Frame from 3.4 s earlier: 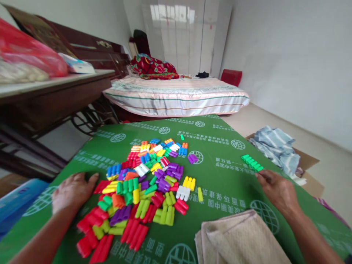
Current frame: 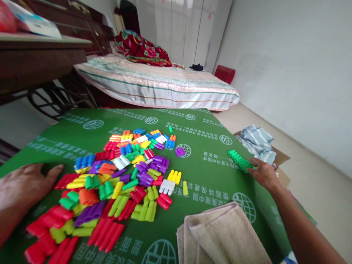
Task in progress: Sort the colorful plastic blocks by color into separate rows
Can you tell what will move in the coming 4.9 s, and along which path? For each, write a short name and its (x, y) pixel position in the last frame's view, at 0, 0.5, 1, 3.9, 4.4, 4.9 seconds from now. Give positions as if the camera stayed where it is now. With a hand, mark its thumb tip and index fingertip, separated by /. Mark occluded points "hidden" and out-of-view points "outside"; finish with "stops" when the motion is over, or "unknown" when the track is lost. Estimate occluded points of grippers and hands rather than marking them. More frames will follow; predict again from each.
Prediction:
green three-prong block: (106, 190) (106, 190) (106, 190) (245, 167) (245, 168) (241, 173)
right hand: (248, 168)/(247, 160) (249, 167)/(250, 161) (241, 171)/(240, 168) (241, 159)/(243, 161) (242, 158)/(244, 159) (235, 155)/(235, 154)

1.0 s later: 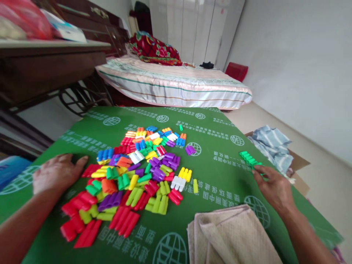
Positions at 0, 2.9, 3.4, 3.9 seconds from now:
green three-prong block: (124, 181) (258, 169) (258, 169) (254, 174)
right hand: (255, 172)/(252, 169) (254, 160)/(256, 162) (254, 159)/(257, 160) (247, 156)/(248, 154)

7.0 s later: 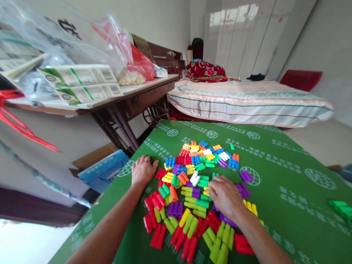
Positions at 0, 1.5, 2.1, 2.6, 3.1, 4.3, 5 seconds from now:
green three-prong block: hidden (272, 179) (256, 180) (253, 178) (257, 177) (262, 181) (269, 183)
yellow three-prong block: hidden (266, 188) (252, 192) (250, 190) (250, 190) (256, 201) (250, 196)
left hand: (157, 161)/(151, 158) (157, 155)/(150, 153) (159, 155)/(150, 154) (159, 154)/(149, 154) (174, 149)/(167, 148) (262, 206)/(253, 182) (281, 220)/(272, 211)
right hand: (208, 190)/(210, 195) (274, 180)/(272, 176) (257, 184)/(257, 180) (254, 183)/(255, 180) (257, 180)/(258, 178) (266, 183)/(266, 181) (273, 183)/(272, 179)

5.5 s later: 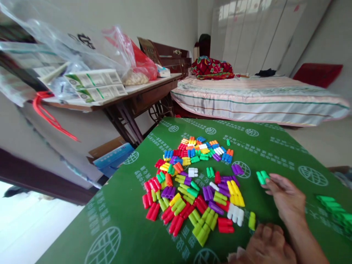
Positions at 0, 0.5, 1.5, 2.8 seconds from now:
green three-prong block: (262, 177) (271, 185) (300, 187) (308, 185)
right hand: (263, 177)/(269, 175) (275, 187)/(271, 183) (303, 199)/(291, 190) (292, 194)/(290, 190)

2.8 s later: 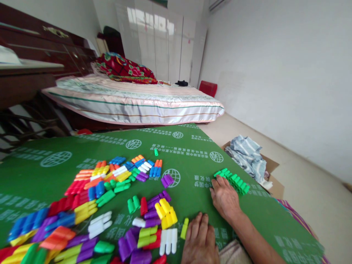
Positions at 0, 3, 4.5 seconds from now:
green two-prong block: (134, 204) (167, 197) (227, 185)
left hand: (217, 242)/(212, 229) (223, 249)/(216, 228) (214, 249)/(215, 231)
right hand: (213, 188)/(212, 183) (171, 200)/(167, 197) (228, 190)/(226, 190)

